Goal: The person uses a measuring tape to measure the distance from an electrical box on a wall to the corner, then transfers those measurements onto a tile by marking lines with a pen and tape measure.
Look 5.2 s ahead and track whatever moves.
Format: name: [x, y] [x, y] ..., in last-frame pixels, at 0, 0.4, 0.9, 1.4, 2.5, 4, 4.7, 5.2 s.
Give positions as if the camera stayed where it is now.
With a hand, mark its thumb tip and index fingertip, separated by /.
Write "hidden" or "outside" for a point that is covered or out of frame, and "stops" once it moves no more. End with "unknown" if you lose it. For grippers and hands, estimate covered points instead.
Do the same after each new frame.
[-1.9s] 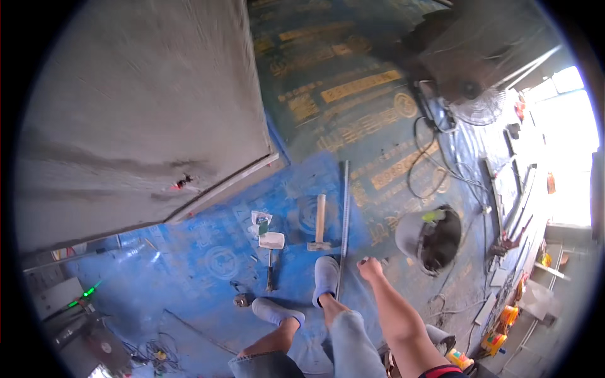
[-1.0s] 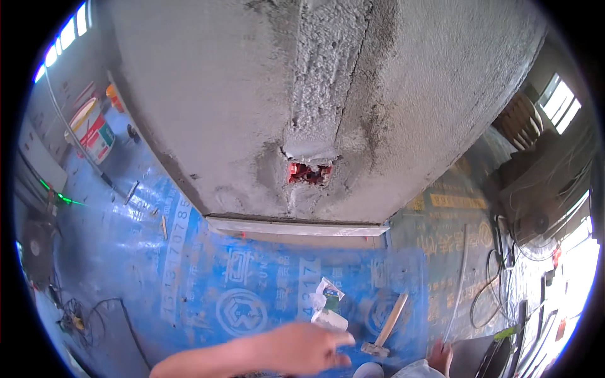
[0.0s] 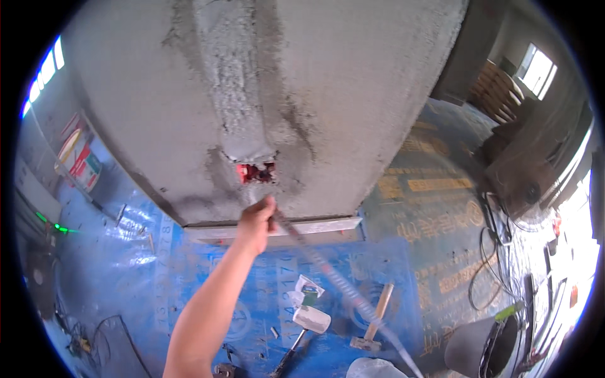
steel measuring tape strip: [348, 291] [415, 218] [422, 174] [420, 177] [428, 172] [430, 172] [428, 175] [441, 177]
left hand: [272, 198]/[277, 205] [301, 183]/[305, 188] [294, 171]/[299, 172] [296, 169]/[300, 172] [277, 174]/[281, 172] [289, 176]/[291, 174] [298, 172]/[304, 178] [310, 183]/[316, 185]
right hand: outside [439, 331]/[435, 338] [473, 274]/[468, 289] [476, 273]/[472, 288] [482, 253]/[480, 269] [498, 242]/[497, 249] [500, 241]/[499, 250] [508, 246]/[507, 255]

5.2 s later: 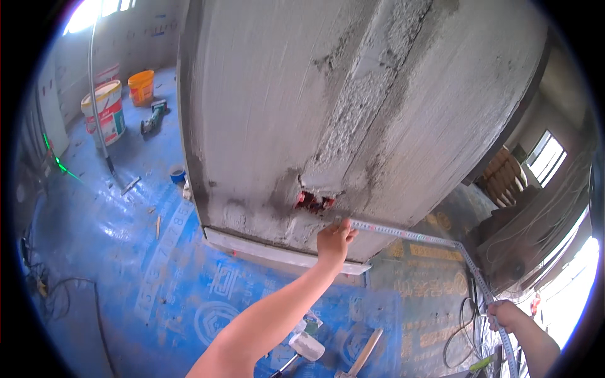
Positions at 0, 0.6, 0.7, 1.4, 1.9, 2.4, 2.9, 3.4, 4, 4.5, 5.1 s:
steel measuring tape strip: [449, 244] [431, 281] [427, 278] [447, 269] hidden hidden hidden hidden hidden hidden hidden
left hand: [348, 223]/[352, 225] [321, 235]/[324, 239] [313, 237]/[315, 237] [287, 195]/[285, 192] unknown
right hand: [491, 307]/[489, 315] [489, 346]/[486, 351] [491, 343]/[488, 347] [506, 304]/[504, 302] unknown

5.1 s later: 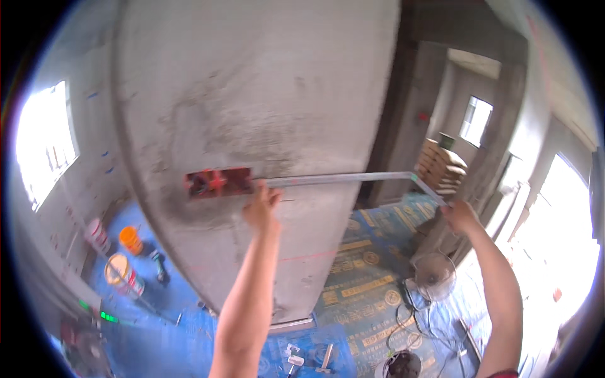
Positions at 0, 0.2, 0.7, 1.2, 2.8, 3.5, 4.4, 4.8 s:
steel measuring tape strip: [373, 176] [371, 172] [373, 171] [374, 170] [344, 179] [312, 181] [314, 174] [334, 176]
left hand: [260, 182]/[264, 185] [254, 179]/[257, 181] [250, 177]/[252, 178] [249, 178]/[253, 178] [222, 186]/[231, 191] [197, 182]/[208, 188] [184, 189]/[188, 186] [187, 188]/[190, 185]
right hand: [443, 208]/[447, 215] [436, 209]/[440, 211] [436, 208]/[441, 207] [436, 202]/[441, 204] [447, 204]/[452, 207] [428, 211]/[436, 219] [405, 199]/[413, 204] [407, 203]/[414, 208]

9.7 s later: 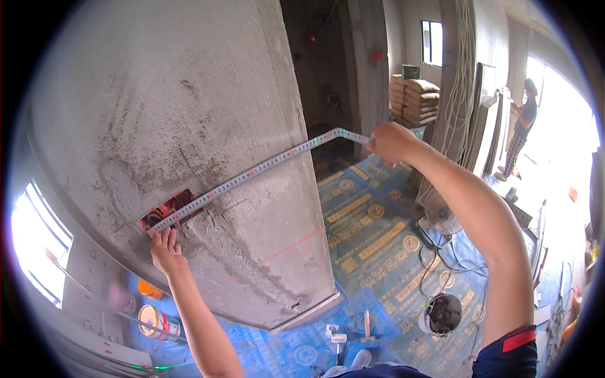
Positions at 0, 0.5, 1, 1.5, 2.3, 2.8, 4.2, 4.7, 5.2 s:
steel measuring tape strip: [288, 155] [291, 154] [270, 167] [310, 333] outside hidden outside hidden hidden
left hand: [152, 233]/[156, 228] [152, 231]/[158, 226] [161, 224]/[171, 223] [253, 365]/[260, 363] unknown
right hand: [368, 150]/[382, 155] [369, 148]/[380, 151] [373, 149]/[380, 154] [413, 296]/[415, 299] outside [271, 376]/[267, 372] outside outside outside

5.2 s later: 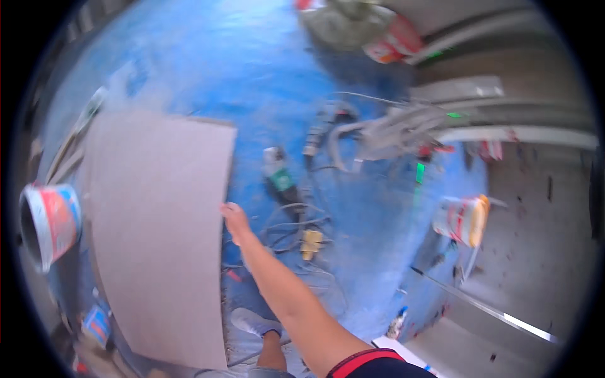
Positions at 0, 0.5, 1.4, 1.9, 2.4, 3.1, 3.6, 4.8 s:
steel measuring tape strip: hidden hidden [425, 276] [454, 237] [498, 180] [500, 191] [503, 208] [124, 339]
white marker pen: [400, 288] [400, 288] [400, 288] [400, 288] [400, 288] [400, 288] [394, 289] [160, 337]
left hand: [166, 358]/[170, 358] [288, 354]/[274, 353] [384, 349]/[366, 352] [446, 277]/[434, 289] [502, 190]/[500, 195] [474, 215]/[469, 218] [462, 274]/[453, 281] [172, 363]/[197, 356]
right hand: [221, 202]/[219, 204] [351, 330]/[349, 332] [411, 355]/[406, 354] [417, 353]/[413, 352] [453, 310]/[444, 311] [374, 296]/[369, 301] [392, 292]/[391, 293] [207, 368]/[210, 365]

